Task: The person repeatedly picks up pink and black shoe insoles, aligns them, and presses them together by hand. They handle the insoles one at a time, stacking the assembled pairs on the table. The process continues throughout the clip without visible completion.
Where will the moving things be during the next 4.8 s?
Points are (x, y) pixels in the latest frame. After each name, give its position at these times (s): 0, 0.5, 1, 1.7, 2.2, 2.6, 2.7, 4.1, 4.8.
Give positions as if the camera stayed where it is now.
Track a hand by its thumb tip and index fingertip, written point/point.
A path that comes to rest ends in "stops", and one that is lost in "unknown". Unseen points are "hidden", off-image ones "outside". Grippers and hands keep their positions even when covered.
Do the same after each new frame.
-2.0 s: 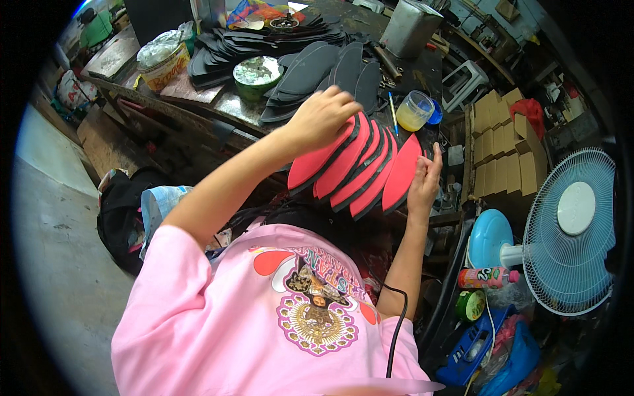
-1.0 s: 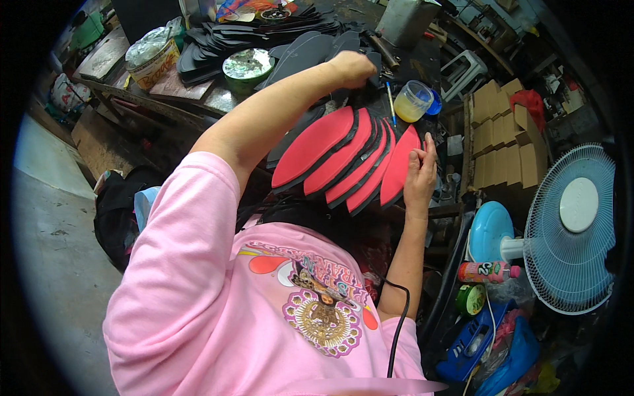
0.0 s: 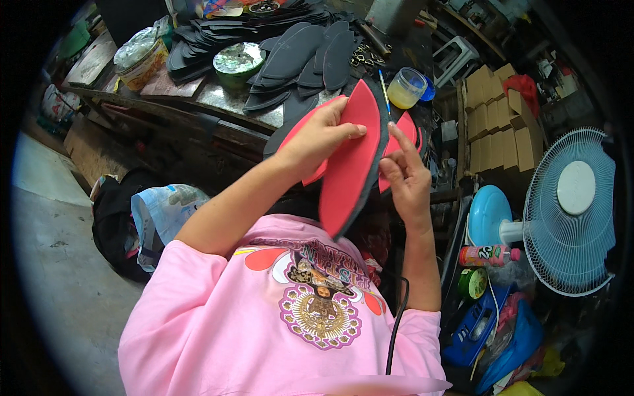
pink and black insole: (353, 158) (344, 179) (341, 179) (332, 170) (328, 180) (310, 141) (300, 127) (307, 140) (297, 122)
left hand: (369, 132)/(371, 108) (357, 162)/(376, 131) (357, 154)/(373, 126) (347, 141)/(362, 112) (345, 154)/(364, 128) (327, 113)/(335, 87) (318, 100)/(321, 70) (311, 103)/(327, 97) (320, 102)/(329, 89)
right hand: (381, 160)/(391, 125) (431, 158)/(409, 118) (424, 189)/(389, 142) (367, 234)/(361, 170) (385, 202)/(372, 147) (424, 160)/(405, 143) (430, 149)/(415, 135) (394, 53)/(397, 46) (374, 54)/(391, 22)

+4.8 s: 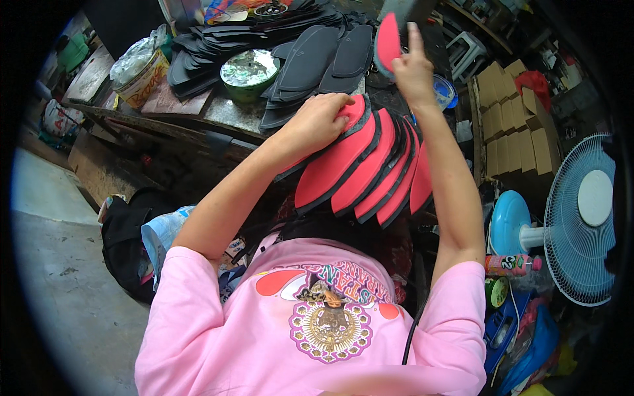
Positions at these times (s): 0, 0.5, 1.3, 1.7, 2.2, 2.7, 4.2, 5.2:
pink and black insole: (322, 141) (340, 120) stops
pink and black insole: (387, 45) (385, 159) (361, 184) (350, 174) (352, 173) (357, 195) (303, 131) (303, 131)
pink and black insole: hidden hidden (361, 58) (361, 58) (361, 58) (361, 58) (356, 49) (378, 176)
left hand: (343, 115)/(351, 100) (366, 166)/(373, 136) (369, 160)/(379, 139) (361, 140)/(372, 126) (359, 143)/(372, 127) (369, 175)/(383, 160) (345, 74)/(351, 63) (382, 137)/(382, 118)
right hand: (396, 59)/(413, 24) (423, 142)/(438, 87) (408, 150)/(404, 112) (391, 183)/(388, 144) (399, 181)/(404, 148) (400, 177)/(404, 133) (451, 93)/(450, 89) (415, 157)/(425, 108)

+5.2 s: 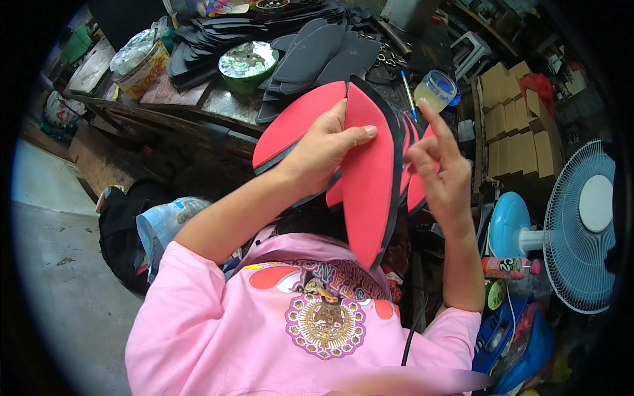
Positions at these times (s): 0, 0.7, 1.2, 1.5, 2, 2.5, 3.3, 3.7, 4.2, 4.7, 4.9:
pink and black insole: (373, 170) (332, 179) (338, 176) (339, 202) (420, 163) (417, 169) stops
pink and black insole: (351, 59) (351, 59) (351, 59) (351, 59) (351, 59) (351, 59) (329, 56) (412, 7) (425, 170) (377, 186) (371, 206)
left hand: (379, 130)/(381, 112) (361, 130)/(376, 115) (358, 127)/(375, 107) (374, 158)/(385, 132) (367, 114)/(367, 82) (335, 74)/(339, 54) (349, 70)/(348, 57) (385, 23)/(385, 15) (398, 180)/(393, 134) (383, 164)/(386, 131) (382, 183)/(398, 150)
right hand: (412, 152)/(424, 103) (408, 214)/(377, 148) (402, 235)/(386, 163) (427, 166)/(397, 127) (429, 169)/(451, 128) (433, 76)/(441, 86) (470, 87)/(462, 79) (520, 154)/(493, 115) (440, 171)/(477, 131) (417, 154)/(411, 117) (436, 154)/(407, 115)

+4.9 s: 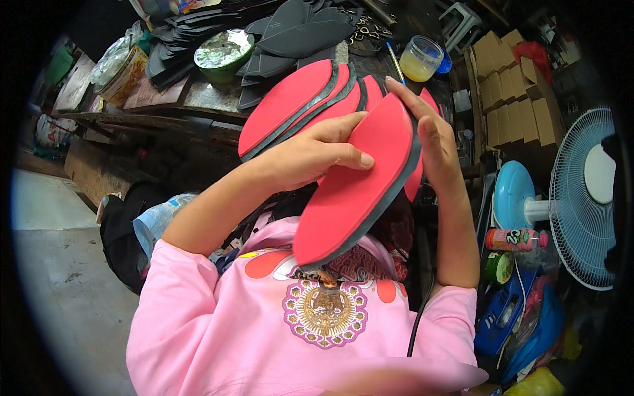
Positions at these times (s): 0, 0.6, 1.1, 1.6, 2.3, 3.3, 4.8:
pink and black insole: (362, 183) (338, 158) (342, 176) (344, 172) (400, 147) stops
pink and black insole: (305, 38) (305, 38) (305, 38) (305, 38) (305, 38) (345, 8) (326, 156)
left hand: (371, 157)/(387, 121) (344, 121)/(371, 97) (353, 148)/(384, 116) (352, 153)/(384, 120) (370, 127)/(364, 97) (333, 5)/(337, 4) (357, 118)/(373, 87)
right hand: (427, 121)/(393, 83) (437, 173)/(394, 109) (426, 151)/(401, 97) (458, 142)/(416, 93) (417, 144)/(428, 106) (463, 22)/(444, 38) (439, 134)/(387, 92)

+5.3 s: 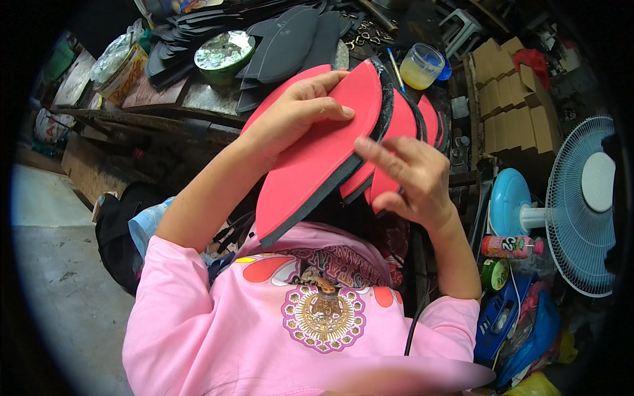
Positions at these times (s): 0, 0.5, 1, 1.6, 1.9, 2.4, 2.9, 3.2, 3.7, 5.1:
pink and black insole: (319, 156) (333, 178) (330, 186) (375, 151) stops
pink and black insole: (287, 46) (287, 46) (287, 46) (287, 46) (287, 46) (287, 46) (294, 29) (399, 121) (365, 123) (334, 178)
left hand: (348, 114)/(364, 82) (357, 154)/(388, 115) (358, 167)/(380, 124) (333, 81)/(347, 48) (305, 68)/(309, 53) (307, 60)/(298, 35) (292, 40)/(298, 25) (355, 106)/(385, 87) (371, 113)/(371, 91) (347, 150)/(364, 111)
right hand: (373, 204)/(366, 136) (430, 154)/(403, 93) (469, 136)/(425, 113) (461, 86)/(451, 77) (413, 47)/(424, 57) (464, 23)/(445, 44) (453, 101)/(448, 79) (426, 126)/(445, 70) (404, 138)/(415, 87) (440, 146)/(408, 86)

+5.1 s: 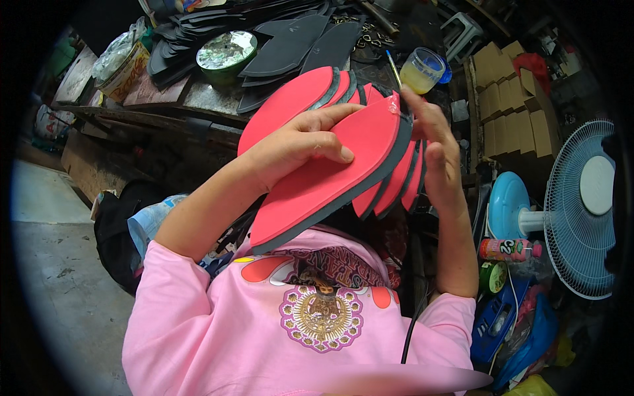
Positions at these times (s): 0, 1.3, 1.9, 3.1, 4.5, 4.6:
pink and black insole: (335, 178) (331, 167) (329, 164) (345, 140) (344, 150) (344, 150)
left hand: (347, 151)/(365, 112) (350, 126)/(366, 100) (346, 132)/(359, 101) (364, 110)/(374, 69) (355, 126)/(355, 103) (355, 125)/(354, 102)
right hand: (440, 148)/(408, 89) (389, 204)/(373, 132) (414, 200)/(401, 127) (436, 143)/(429, 116) (437, 59)/(436, 53) (428, 58)/(420, 48)

